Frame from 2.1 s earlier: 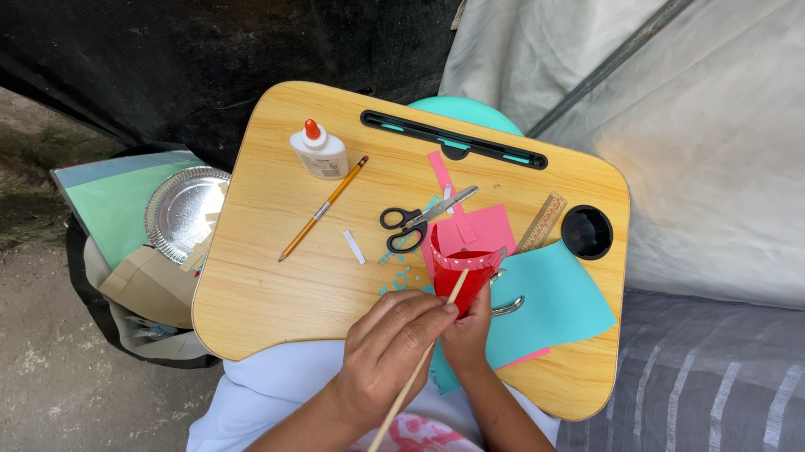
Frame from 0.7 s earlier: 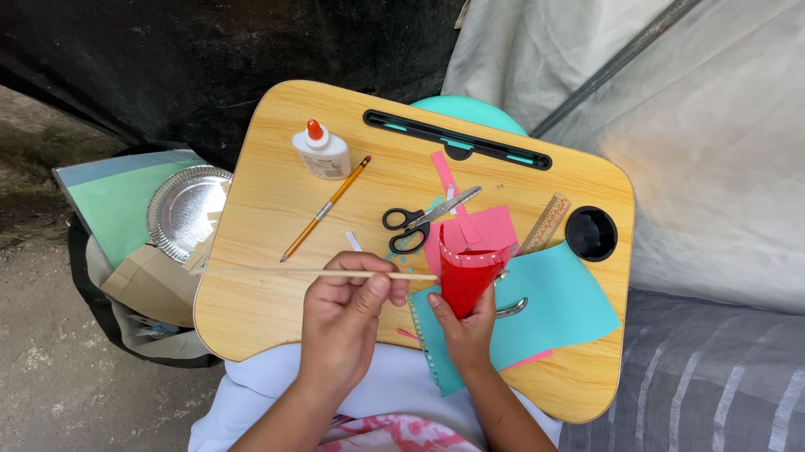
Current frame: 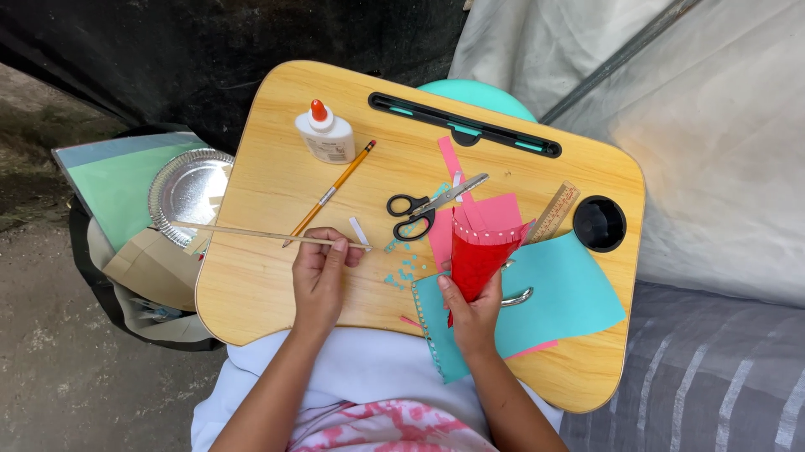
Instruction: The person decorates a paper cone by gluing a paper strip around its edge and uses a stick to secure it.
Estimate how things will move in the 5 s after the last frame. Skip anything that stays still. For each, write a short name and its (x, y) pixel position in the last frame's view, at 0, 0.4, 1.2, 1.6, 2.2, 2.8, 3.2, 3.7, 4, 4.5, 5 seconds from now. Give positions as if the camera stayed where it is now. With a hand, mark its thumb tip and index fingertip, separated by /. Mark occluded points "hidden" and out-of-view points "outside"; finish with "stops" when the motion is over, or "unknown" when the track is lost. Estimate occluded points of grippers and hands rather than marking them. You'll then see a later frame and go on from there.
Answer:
red paper cone with pink strips: (478, 261) (481, 249) (474, 232) (471, 231) (456, 279) (481, 285) stops
thin wooden stick: (270, 235) (314, 239) (351, 208) (365, 225) (358, 229) (343, 322) (351, 344) stops
left hand: (339, 240)/(344, 242) (373, 252)/(378, 252) (392, 228)/(394, 231) (398, 232)/(398, 236) (398, 271)/(398, 271) (445, 294)/(439, 284) stops
right hand: (443, 276)/(466, 254) (449, 270)/(466, 252) (461, 249)/(452, 233) (458, 254)/(454, 236) (469, 305)/(433, 287) (457, 331)/(434, 303) (453, 334)/(438, 297) stops

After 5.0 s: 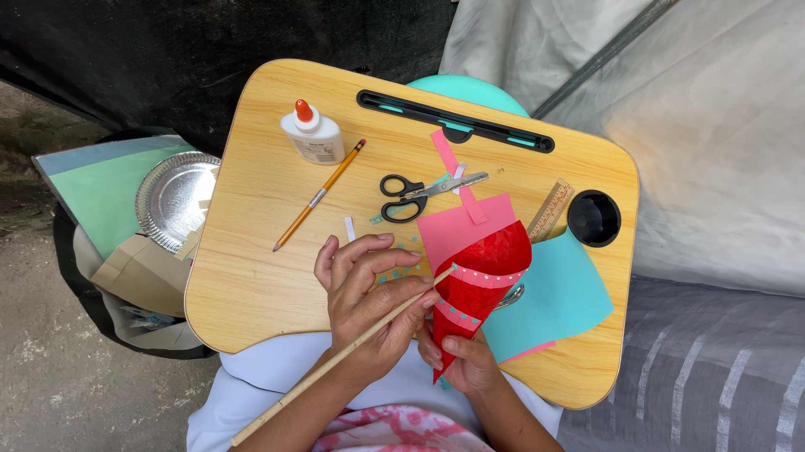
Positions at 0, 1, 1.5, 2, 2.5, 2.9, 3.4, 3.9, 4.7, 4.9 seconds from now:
red paper cone with pink strips: (473, 290) (476, 288) (474, 314) (492, 323) (475, 325) (471, 324) (469, 325) (468, 322) (464, 310) (464, 308)
thin wooden stick: (347, 352) (385, 280) (416, 306) (427, 313) (399, 304) (408, 383) (421, 393) (424, 395) (435, 404) (434, 401)
left hand: (439, 295)/(433, 289) (437, 325)/(443, 315) (457, 364)/(460, 361) (465, 380)/(468, 372) (446, 365)/(450, 357) (457, 349)/(444, 340) (463, 349)/(450, 343) (466, 351)/(453, 345) (470, 360)/(456, 355) (470, 362)/(456, 357)
right hand: (446, 341)/(430, 304) (449, 339)/(432, 306) (448, 372)/(444, 334) (586, 388)/(580, 291) (494, 333)/(460, 256) (490, 336)/(460, 263) (484, 341)/(455, 267) (486, 344)/(455, 265) (484, 334)/(459, 256) (481, 331)/(461, 251)

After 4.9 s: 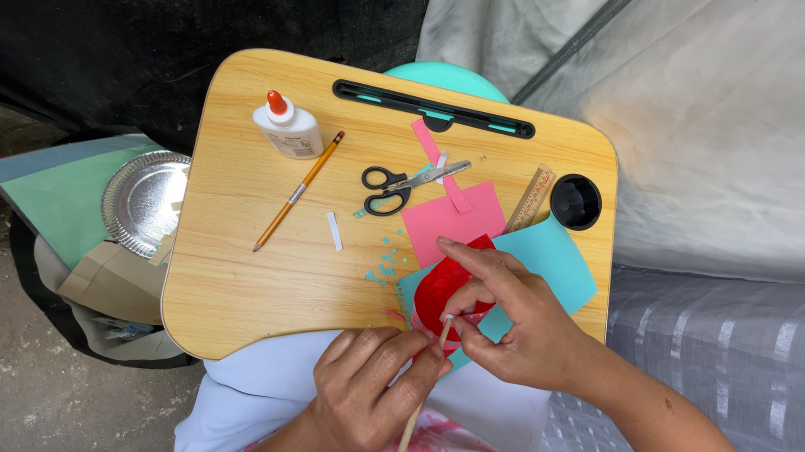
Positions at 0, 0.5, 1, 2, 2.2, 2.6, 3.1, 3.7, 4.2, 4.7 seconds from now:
red paper cone with pink strips: (445, 305) (444, 306) (444, 305) (441, 309) (446, 299) (432, 290) (444, 274) (468, 262) (482, 257) (480, 255)
thin wooden stick: (418, 402) (421, 410) (418, 409) (362, 356) (385, 353) (353, 340) (370, 336) (268, 295) (301, 259) (291, 249)
left hand: (453, 360)/(438, 355) (452, 360)/(441, 360) (450, 364)/(438, 358) (411, 325)/(401, 313) (437, 327)/(420, 307) (422, 300)/(398, 286) (433, 299)/(417, 278) (343, 244)/(358, 231) (367, 251)/(374, 246) (361, 250)/(364, 246)
right hand: (464, 327)/(441, 247) (465, 328)/(441, 241) (469, 325)/(440, 239) (457, 336)/(440, 230) (459, 333)/(451, 217) (626, 268)/(617, 257) (433, 334)/(422, 285) (431, 305)/(443, 267) (441, 289)/(459, 264) (442, 289)/(458, 266)

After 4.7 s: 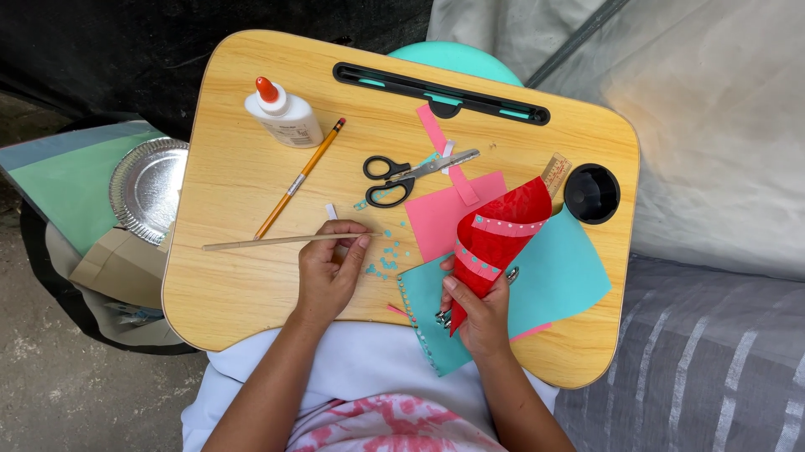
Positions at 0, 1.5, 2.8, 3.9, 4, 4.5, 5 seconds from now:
red paper cone with pink strips: (488, 245) (486, 246) (471, 271) (468, 271) (467, 272) (469, 276) (470, 278)
thin wooden stick: (293, 239) (326, 229) (373, 356) (346, 360) (356, 363) (372, 364) (363, 364)
left hand: (365, 240)/(368, 236) (392, 231)/(394, 226) (434, 301)/(433, 291) (423, 303)/(414, 302) (426, 305)/(421, 304) stops
right hand: (448, 280)/(464, 256) (448, 280)/(462, 259) (426, 323)/(436, 293) (424, 325)/(431, 300) (424, 325)/(434, 296) (422, 328)/(435, 296) (420, 329)/(431, 306)

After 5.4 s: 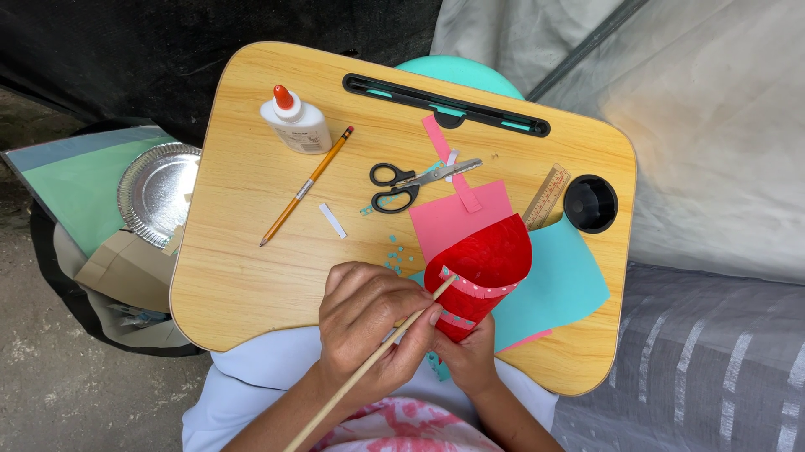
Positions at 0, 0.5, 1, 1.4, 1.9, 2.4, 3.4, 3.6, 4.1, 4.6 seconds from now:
red paper cone with pink strips: (474, 284) (474, 284) (474, 284) (474, 280) (457, 280) (459, 285) (461, 288) (460, 285) (457, 274) (483, 263)
thin wooden stick: (370, 364) (377, 367) (385, 370) (385, 375) (381, 240) (377, 249) (379, 252) (381, 256) (256, 240) (285, 256)
left hand: (436, 303)/(431, 306) (434, 310)/(433, 312) (431, 322)/(438, 318) (433, 332)/(444, 326) (417, 302)/(426, 258) (427, 302)/(430, 297) (429, 299)/(429, 297) (430, 304)/(433, 291) (315, 244)/(351, 249) (350, 241)/(357, 248)
right hand: (425, 331)/(436, 305) (426, 329)/(437, 308) (427, 331)/(438, 308) (430, 332)/(438, 307) (417, 337)/(424, 304) (417, 336)/(425, 308) (415, 332)/(424, 303) (416, 334)/(424, 304) (420, 329)/(427, 289) (441, 305)/(458, 272)

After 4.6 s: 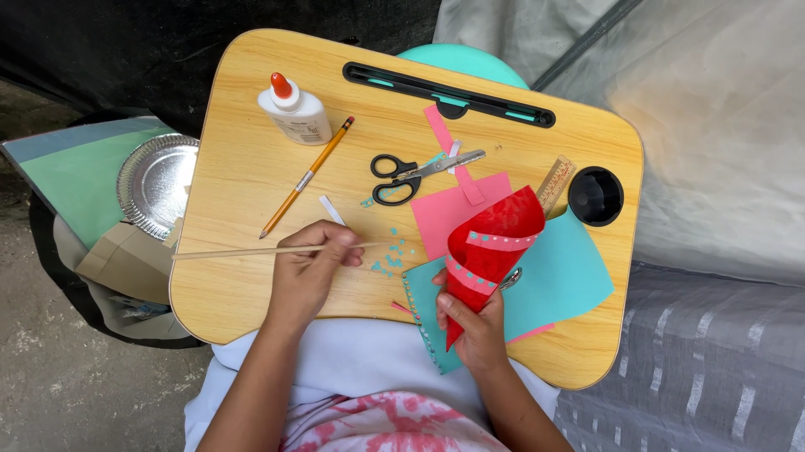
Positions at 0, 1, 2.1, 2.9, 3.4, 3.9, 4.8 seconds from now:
red paper cone with pink strips: (483, 256) (484, 252) (483, 250) (466, 258) (462, 264) stops
thin wooden stick: (283, 250) (337, 258) (333, 263) (328, 246) (334, 283) (338, 298) (339, 311)
left hand: (349, 234)/(356, 242) (391, 254)/(396, 253) (382, 257)/(387, 258) (372, 254)/(375, 247) (419, 271)/(417, 255) (426, 274)/(422, 260) (429, 279)/(424, 266)
right hand: (441, 298)/(458, 266) (443, 288)/(460, 262) (443, 286)/(459, 260) (428, 302)/(443, 275) (423, 308)/(433, 277) (422, 310)/(435, 281) (422, 310)/(437, 283)

